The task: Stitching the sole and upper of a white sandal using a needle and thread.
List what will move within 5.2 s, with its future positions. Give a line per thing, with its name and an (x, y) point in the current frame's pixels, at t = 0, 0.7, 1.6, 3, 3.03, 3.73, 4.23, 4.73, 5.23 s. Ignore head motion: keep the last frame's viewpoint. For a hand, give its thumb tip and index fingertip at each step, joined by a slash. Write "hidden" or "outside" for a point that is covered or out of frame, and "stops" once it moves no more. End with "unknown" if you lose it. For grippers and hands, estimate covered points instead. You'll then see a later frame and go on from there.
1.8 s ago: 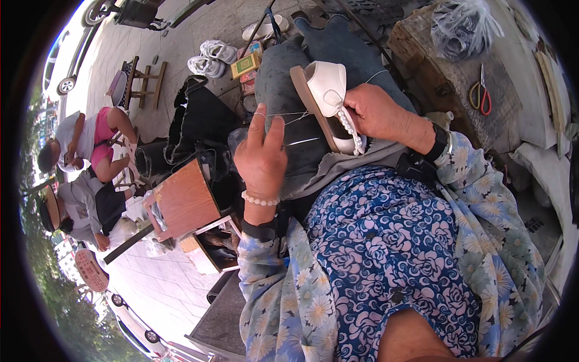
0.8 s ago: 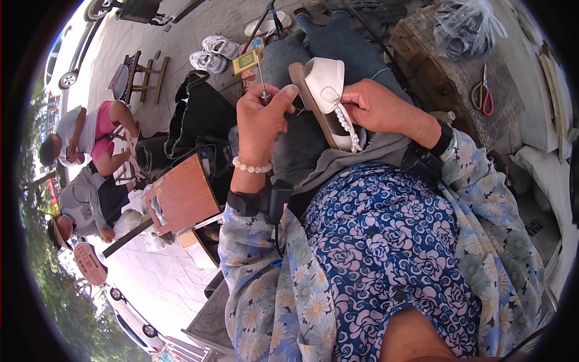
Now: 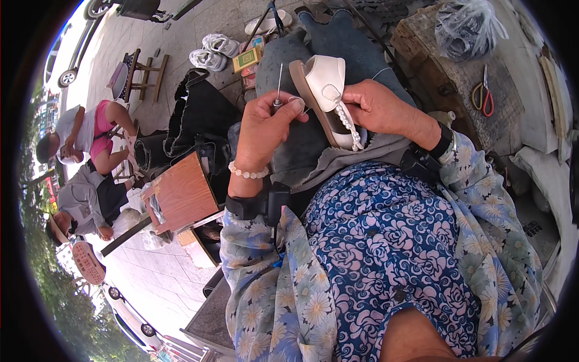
white sandal with pearl strap: (325, 100) (324, 100) (324, 100) (327, 99) (328, 98) (360, 91) (361, 84) (343, 83) (350, 84)
metal stitching awl: (277, 100) (272, 105) (275, 113) (290, 117) (291, 117) (313, 100) (331, 106) (306, 95) (321, 87)
white sewing thread: (299, 102) (296, 103) (293, 122) (302, 102) (303, 101) (407, 73) hidden hidden hidden
left hand: (299, 103)/(299, 105) (289, 104)/(299, 105) (283, 135)/(293, 96) (302, 111)/(297, 93) (304, 110)/(297, 91) (333, 99)/(328, 86) (346, 105)/(342, 98) (330, 94)/(325, 92) (328, 95)/(329, 96)
right hand: (342, 110)/(345, 109) (342, 109)/(343, 108) (342, 109)/(343, 108) (345, 108)/(343, 106) (347, 107)/(344, 105) (424, 73)/(420, 70) (395, 85)/(390, 74) (353, 92)/(341, 84) (358, 98)/(350, 92)

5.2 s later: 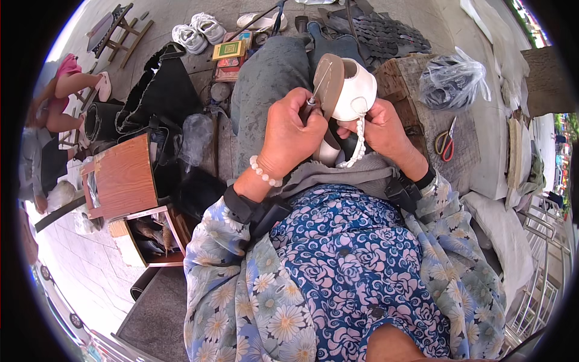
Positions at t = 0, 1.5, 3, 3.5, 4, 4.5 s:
white sandal with pearl strap: (341, 104) (355, 108) (327, 106) (283, 122) (225, 59) (276, 76)
metal stitching awl: (313, 99) (331, 103) (291, 82) (235, 73) (144, 101) (223, 120)
white sewing thread: hidden hidden (392, 109) (354, 122) (369, 67) (369, 67)
left hand: (318, 108)/(318, 109) (338, 112)/(338, 114) (293, 80)/(302, 72) (250, 75)/(250, 87) (163, 103)/(171, 84) (241, 129)/(243, 114)
right hand: (345, 120)/(338, 112) (360, 113)/(357, 105) (341, 129)/(335, 120) (396, 128)/(392, 104) (437, 146)/(442, 141) (437, 153)/(441, 150)

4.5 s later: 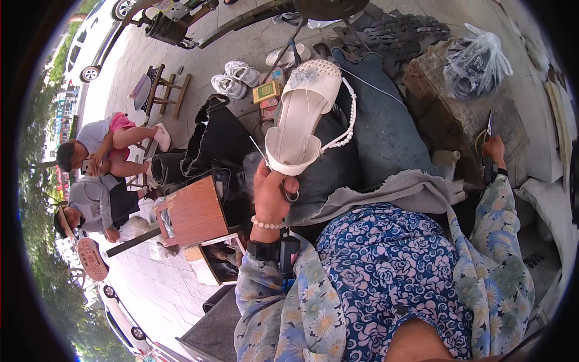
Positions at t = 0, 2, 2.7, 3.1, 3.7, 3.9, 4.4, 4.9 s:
white sandal with pearl strap: (301, 118) (308, 116) (310, 113) (296, 118) (287, 120) (295, 116) (297, 118) (293, 124)
metal stitching awl: (268, 163) (273, 162) (274, 157) (267, 168) (261, 177) (263, 162) (264, 165) (281, 195)
red and yellow scissors: (487, 134) (339, 137) (473, 99) (492, 124) (484, 133) (497, 138) stops
white sewing thread: (373, 86) (373, 86) (373, 86) (373, 86) (373, 86) (373, 86) (350, 83) hidden
left hand: (284, 167)/(284, 155) (288, 162)/(285, 152) (289, 163)/(285, 151) (278, 165)/(277, 155) (271, 169)/(272, 160) (277, 162)/(276, 153) (279, 167)/(277, 155) (270, 166)/(285, 156)
right hand: (484, 142)/(488, 137) (378, 117)/(357, 110) (456, 101)/(461, 92) (487, 133)/(493, 124) (480, 138)/(485, 137) (460, 107)/(462, 105) (367, 88)/(360, 81) (396, 89)/(385, 46)

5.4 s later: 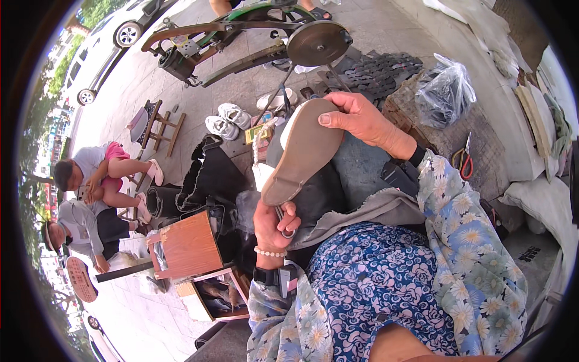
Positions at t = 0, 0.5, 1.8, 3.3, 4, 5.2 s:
white sandal with pearl strap: (303, 152) (279, 131) (382, 31) (357, 8) (384, 62) (394, 120)
metal stitching awl: (280, 217) (282, 203) (260, 209) (249, 219) (291, 156) (356, 123)
left hand: (268, 194)/(286, 187) (277, 184)/(264, 165) (269, 202)/(269, 197) (259, 210)/(262, 211) (301, 169)/(295, 137) (351, 133)/(357, 111)
right hand: (322, 119)/(314, 112) (320, 184)/(296, 152) (381, 34)/(384, 37) (366, 18)/(365, 17) (419, 92)/(400, 81) (414, 149)/(405, 136)

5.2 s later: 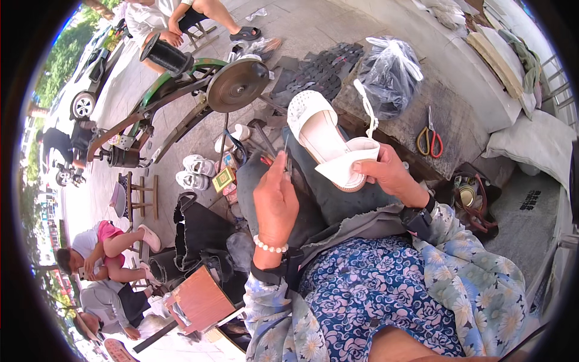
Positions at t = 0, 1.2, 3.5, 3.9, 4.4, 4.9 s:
white sandal with pearl strap: (329, 140) (327, 141) (277, 226) (294, 210) stops
metal stitching awl: (289, 163) (315, 161) (248, 238) (269, 224) (273, 230) (271, 230)
left hand: (287, 174)/(285, 151) (315, 171)/(306, 141) (266, 233)/(255, 228) (281, 223)/(278, 211) (280, 228)/(279, 214) (281, 229)/(279, 214)
right hand: (357, 164)/(347, 151) (352, 174)/(347, 157) (289, 206)/(282, 202) (286, 196)/(286, 199) (290, 196)/(290, 197) (291, 197)/(289, 197)

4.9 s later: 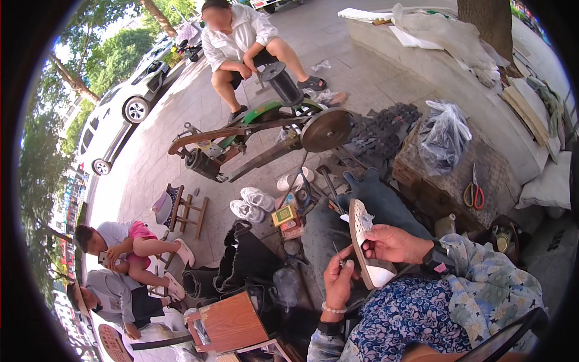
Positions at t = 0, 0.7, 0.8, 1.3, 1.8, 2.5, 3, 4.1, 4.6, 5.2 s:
white sandal with pearl strap: (366, 245) (370, 243) (370, 242) (366, 236) (369, 236) (370, 235) (371, 234) (374, 223) (357, 215) (335, 225)
metal stitching awl: (342, 262) (341, 262) (342, 263) (339, 264) (346, 254) (357, 244) (364, 243) (358, 256) (342, 256) (334, 281)
left hand: (352, 261)/(351, 248) (350, 262)/(349, 248) (350, 262)/(349, 249) (347, 263)/(346, 250) (350, 265)/(341, 245) (354, 262)/(356, 242) (358, 267)/(362, 245) (375, 270)/(357, 248) (359, 265)/(344, 248) (335, 272)/(332, 258)
right hand: (367, 233)/(364, 234) (374, 228)/(366, 231) (376, 226)/(367, 229) (385, 216)/(369, 223) (386, 214)/(371, 221) (382, 219)/(370, 223) (387, 224)/(375, 226) (396, 208)/(374, 211) (379, 201)/(361, 203) (380, 199)/(371, 197)

